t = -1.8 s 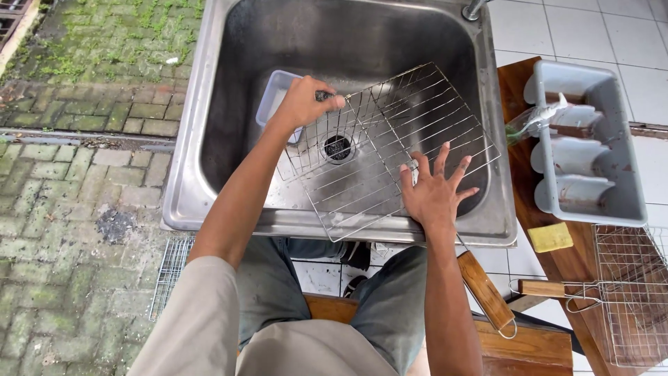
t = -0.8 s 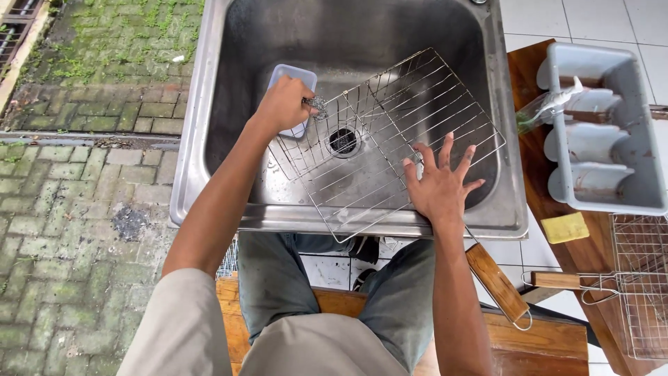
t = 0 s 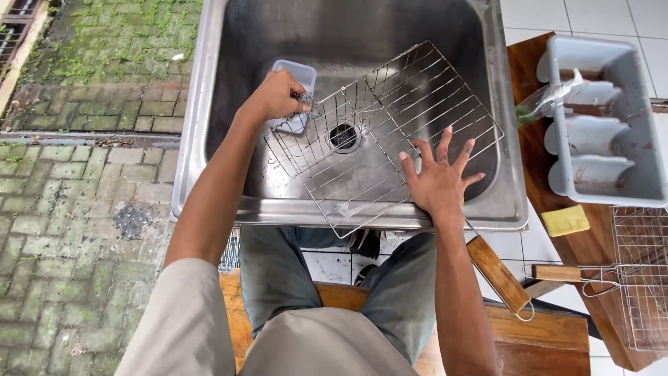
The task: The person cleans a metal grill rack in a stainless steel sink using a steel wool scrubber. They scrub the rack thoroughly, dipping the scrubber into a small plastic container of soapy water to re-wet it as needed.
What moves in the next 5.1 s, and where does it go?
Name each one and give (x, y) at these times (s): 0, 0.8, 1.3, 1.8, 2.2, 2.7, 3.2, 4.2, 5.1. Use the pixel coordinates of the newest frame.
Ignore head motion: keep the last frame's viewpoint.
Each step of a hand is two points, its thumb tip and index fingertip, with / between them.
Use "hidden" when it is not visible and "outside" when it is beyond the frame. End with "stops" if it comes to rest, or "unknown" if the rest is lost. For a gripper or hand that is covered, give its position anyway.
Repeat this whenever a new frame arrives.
steel wool scrubber: (307, 103) (331, 88) (286, 47) (329, 127) (338, 152) (349, 185) (405, 216) (397, 175) (378, 174)
left hand: (308, 109)/(287, 108) (336, 95)/(315, 95) (288, 52)/(278, 51) (319, 124)/(335, 124) (297, 129)/(316, 126) (341, 172)/(366, 183) (392, 200)/(414, 215) (401, 179)/(407, 168) (310, 96)/(288, 117)
right hand: (402, 153)/(411, 145) (402, 150)/(413, 142) (402, 152)/(413, 145) (402, 152)/(416, 144) (400, 150)/(416, 144) (401, 152)/(415, 144) (403, 152)/(416, 142) (387, 168)/(393, 146) (372, 187)/(379, 159)

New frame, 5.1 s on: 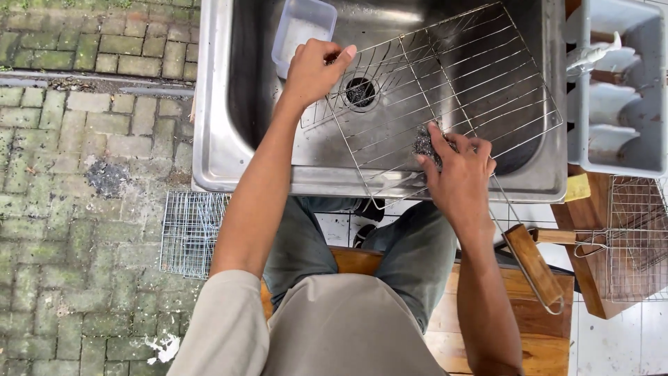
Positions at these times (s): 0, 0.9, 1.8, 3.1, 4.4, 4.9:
steel wool scrubber: (429, 144) (416, 81) (389, 76) (359, 155) (398, 93) (413, 151)
left hand: (355, 47)/(325, 71) (345, 62)/(349, 75) (340, 58)/(339, 76) (352, 61)/(352, 63) (344, 60)/(343, 66) (345, 56)/(342, 64)
right hand: (421, 158)/(431, 126) (422, 88)/(426, 83) (379, 76)/(383, 82) (361, 165)/(362, 164) (410, 99)/(400, 90) (421, 159)/(411, 148)

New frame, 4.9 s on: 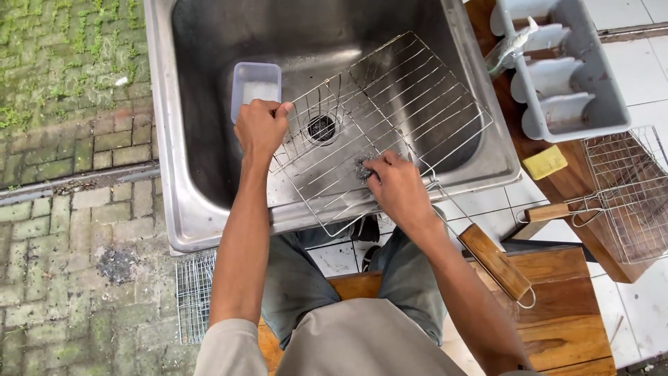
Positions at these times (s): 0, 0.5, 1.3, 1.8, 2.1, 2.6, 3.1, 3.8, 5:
steel wool scrubber: (365, 170) (385, 176) (383, 186) (371, 198) (349, 215) (357, 178) (366, 167) (380, 155) (423, 164)
left hand: (284, 106)/(285, 113) (284, 104)/(280, 119) (287, 107)/(275, 129) (288, 106)/(284, 110) (288, 106)/(284, 121) (292, 109)/(290, 113) (288, 110)/(289, 112) (284, 109)/(286, 111) (288, 108)/(287, 120)
right hand: (374, 175)/(363, 168) (399, 180)/(387, 165) (400, 182)/(385, 170) (362, 198)/(359, 186) (332, 230)/(326, 213) (345, 181)/(343, 167) (363, 169)/(357, 163) (375, 154)/(369, 145) (435, 162)/(430, 153)

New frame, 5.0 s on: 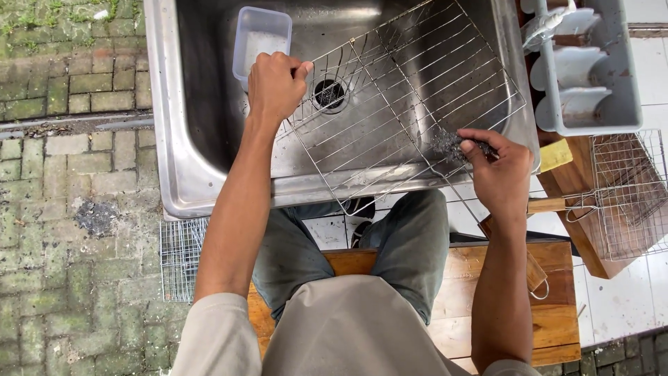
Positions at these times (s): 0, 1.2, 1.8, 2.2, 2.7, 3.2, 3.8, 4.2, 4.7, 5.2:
wire grill rack with wooden handle: (395, 107) (399, 105) (400, 105) (401, 104) (400, 103) (401, 98) (407, 111) (402, 104) (399, 92) (401, 86)
steel wool scrubber: (452, 145) (419, 99) (389, 94) (331, 123) (350, 112) (375, 77) (378, 75) (352, 68) (339, 38) (336, 37)
left hand: (305, 65)/(302, 79) (312, 67)/(310, 75) (311, 65)/(301, 87) (307, 68)/(303, 86) (308, 66)/(306, 76) (308, 67)/(301, 86) (313, 73)/(306, 90) (313, 63)/(307, 86) (270, 17)/(307, 73) (294, 60)/(294, 84)
right hand: (465, 144)/(461, 133) (418, 84)/(417, 78) (413, 116)/(396, 71) (329, 132)/(323, 119) (343, 112)/(339, 103) (375, 77)/(371, 64) (379, 79)/(376, 69) (345, 72)/(346, 59) (334, 31)/(339, 22) (336, 45)/(332, 21)

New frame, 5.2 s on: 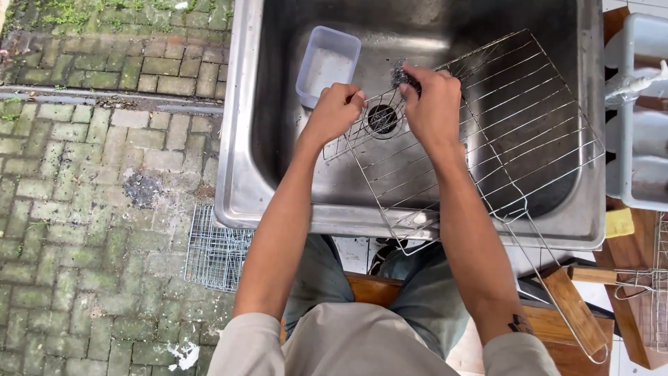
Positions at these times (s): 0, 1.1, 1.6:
wire grill rack with wooden handle: (463, 138) (463, 158) (468, 160)
steel wool scrubber: (405, 78) (381, 102) (390, 99)
right hand: (404, 86)/(405, 62) (380, 114)/(374, 106) (400, 108)/(389, 93)

